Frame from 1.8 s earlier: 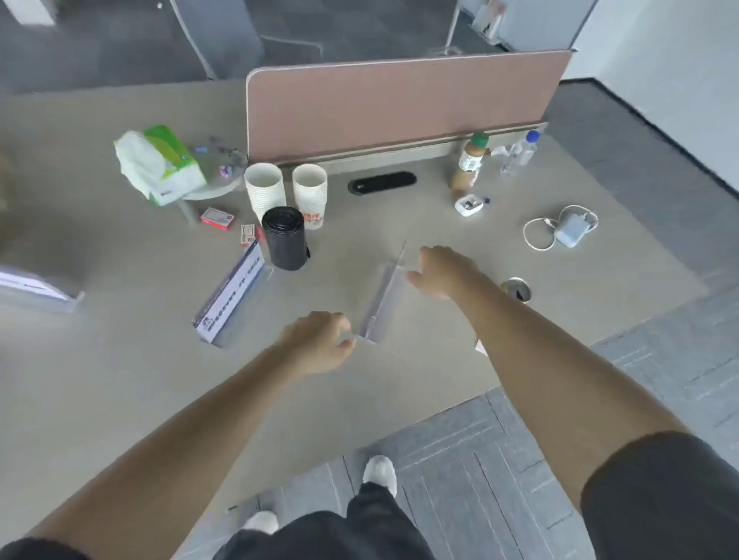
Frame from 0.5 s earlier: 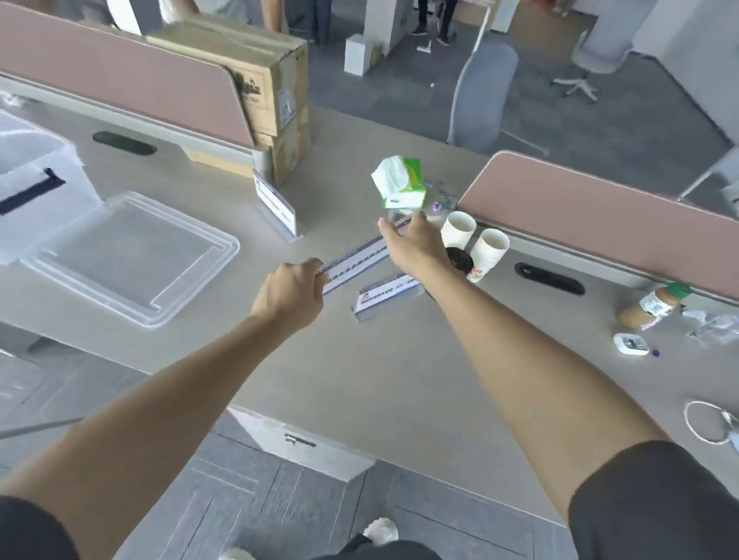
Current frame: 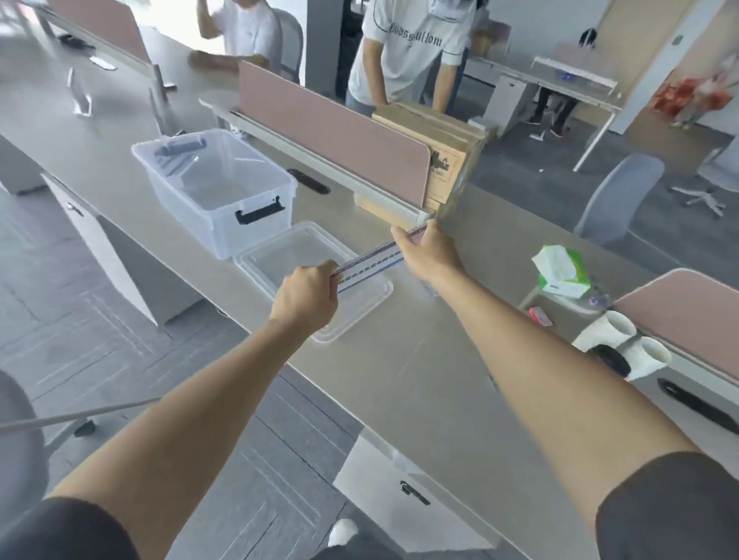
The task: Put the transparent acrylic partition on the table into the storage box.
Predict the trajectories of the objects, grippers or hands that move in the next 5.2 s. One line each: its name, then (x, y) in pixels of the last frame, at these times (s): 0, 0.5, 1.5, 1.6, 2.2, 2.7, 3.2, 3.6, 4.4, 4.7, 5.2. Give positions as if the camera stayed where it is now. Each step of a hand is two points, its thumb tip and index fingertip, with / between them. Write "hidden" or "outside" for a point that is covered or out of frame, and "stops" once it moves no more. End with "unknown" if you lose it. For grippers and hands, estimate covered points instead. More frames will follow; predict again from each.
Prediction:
clear acrylic sign stand: (368, 264) (255, 185) (203, 145) (207, 151) (218, 191) (211, 195) (210, 195) (208, 187) (205, 190) (207, 194) (217, 185)
left hand: (333, 273)/(329, 285) (222, 183)/(219, 190) (165, 135)/(162, 142) (171, 140)/(168, 145) (182, 173)/(185, 175) (179, 146)/(184, 132) (176, 144)/(177, 135) (176, 144)/(176, 136) (176, 145)/(180, 136) (176, 146)/(180, 138) (173, 140)/(175, 133)
right hand: (397, 226)/(421, 229) (275, 150)/(296, 158) (210, 115)/(225, 123) (214, 120)/(228, 127) (222, 160)/(240, 167) (185, 165)/(221, 154) (186, 165)/(219, 156) (171, 155)/(209, 149) (177, 154)/(210, 147) (180, 157)/(213, 151) (184, 148)/(204, 144)

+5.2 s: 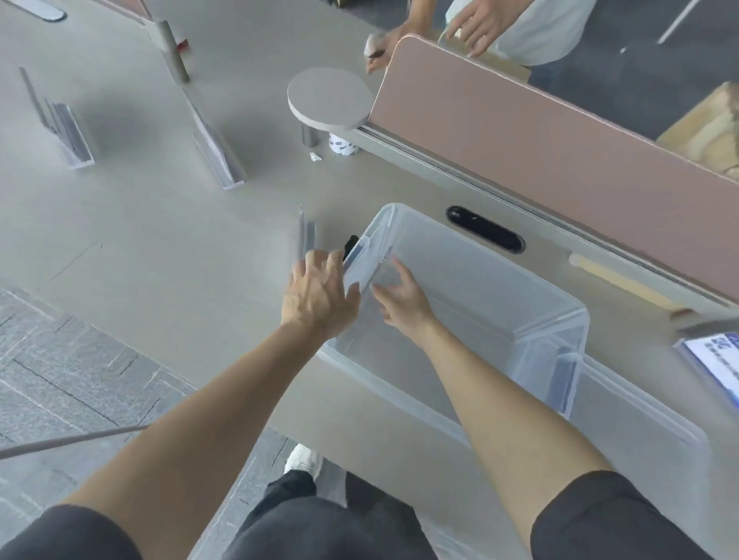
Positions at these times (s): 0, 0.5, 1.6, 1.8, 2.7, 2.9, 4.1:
clear acrylic sign stand: (715, 360) (715, 360) (715, 360) (715, 360) (724, 376) (735, 368) (444, 317)
left hand: (352, 282)/(340, 255) (551, 384)/(564, 382) outside outside outside outside (435, 350)/(427, 344)
right hand: (366, 284)/(383, 254) (637, 434)/(632, 439) outside outside outside outside (524, 317)/(529, 322)

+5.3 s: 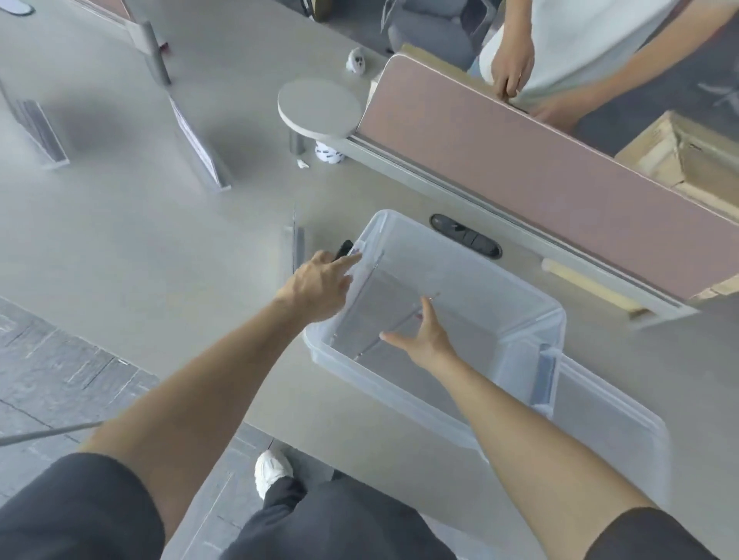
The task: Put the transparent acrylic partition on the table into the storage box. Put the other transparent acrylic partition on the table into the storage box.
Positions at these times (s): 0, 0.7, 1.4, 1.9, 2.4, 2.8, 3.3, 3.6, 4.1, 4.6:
clear acrylic sign stand: (393, 330) (376, 313) (376, 312) (380, 301) stops
left hand: (347, 276)/(359, 253) (345, 274)/(360, 249) (348, 276)/(361, 251) (469, 324)/(473, 297) outside outside outside outside outside outside
right hand: (383, 334)/(425, 297) (371, 326)/(399, 273) (369, 324)/(395, 268) (535, 359)/(536, 363) outside outside outside outside outside outside

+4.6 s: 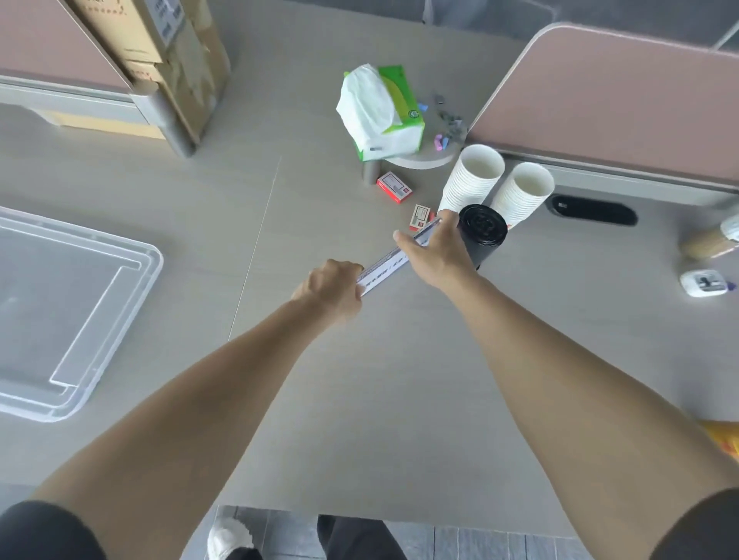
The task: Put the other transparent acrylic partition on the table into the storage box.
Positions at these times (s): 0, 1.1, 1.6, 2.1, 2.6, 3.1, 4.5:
clear acrylic sign stand: (388, 267) outside outside outside outside outside outside
left hand: (356, 281)/(352, 287) outside outside outside outside outside outside
right hand: (398, 232)/(434, 221) outside outside outside outside outside outside

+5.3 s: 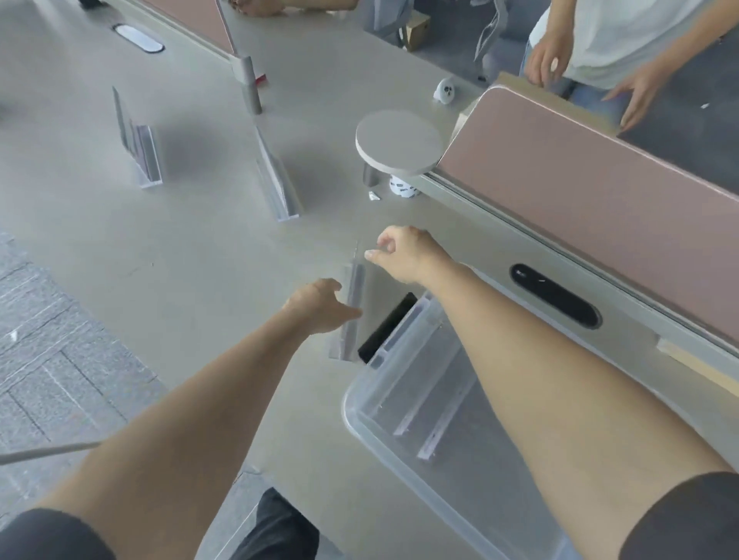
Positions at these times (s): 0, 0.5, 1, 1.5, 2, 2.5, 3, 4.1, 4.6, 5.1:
clear acrylic sign stand: (350, 303) (352, 255) (403, 197) (595, 356) (603, 423) (529, 423) (497, 420) (480, 423) stops
left hand: (358, 310)/(337, 286) (326, 276)/(331, 280) (378, 219)/(392, 201) (553, 366)/(568, 341) (569, 439)/(594, 401) (522, 479)/(542, 418) (496, 448)/(501, 417) (399, 367)/(408, 337) stops
right hand: (367, 251)/(379, 243) (349, 230)/(373, 214) (410, 171)/(448, 155) (614, 308)/(649, 269) (615, 386)/(647, 340) (541, 394)/(558, 360) (505, 405)/(528, 377) (473, 417)/(512, 364) stops

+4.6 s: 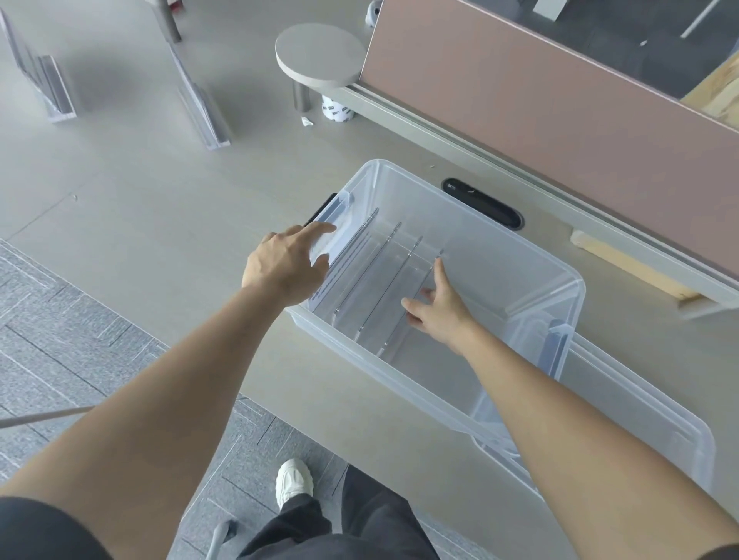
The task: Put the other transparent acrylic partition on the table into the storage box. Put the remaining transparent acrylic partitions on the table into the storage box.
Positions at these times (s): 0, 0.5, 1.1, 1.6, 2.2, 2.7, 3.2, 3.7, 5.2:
clear acrylic sign stand: (200, 102) (200, 102) (200, 102) (200, 102) (190, 84) (174, 34) (302, 38) (465, 129) (444, 326)
left hand: (323, 252)/(331, 226) (324, 250)/(331, 226) (234, 172)/(240, 175) (182, 112)/(175, 112) (198, 119)/(183, 90) (178, 85)/(163, 47) (281, 131)/(283, 61) (410, 218)/(436, 153) (403, 257)/(411, 246)
right hand: (403, 302)/(438, 256) (402, 302)/(432, 256) (342, 161)/(344, 168) (206, 73)/(216, 85) (173, 44)/(175, 44) outside outside (480, 60)/(500, 37) (456, 297)/(468, 266)

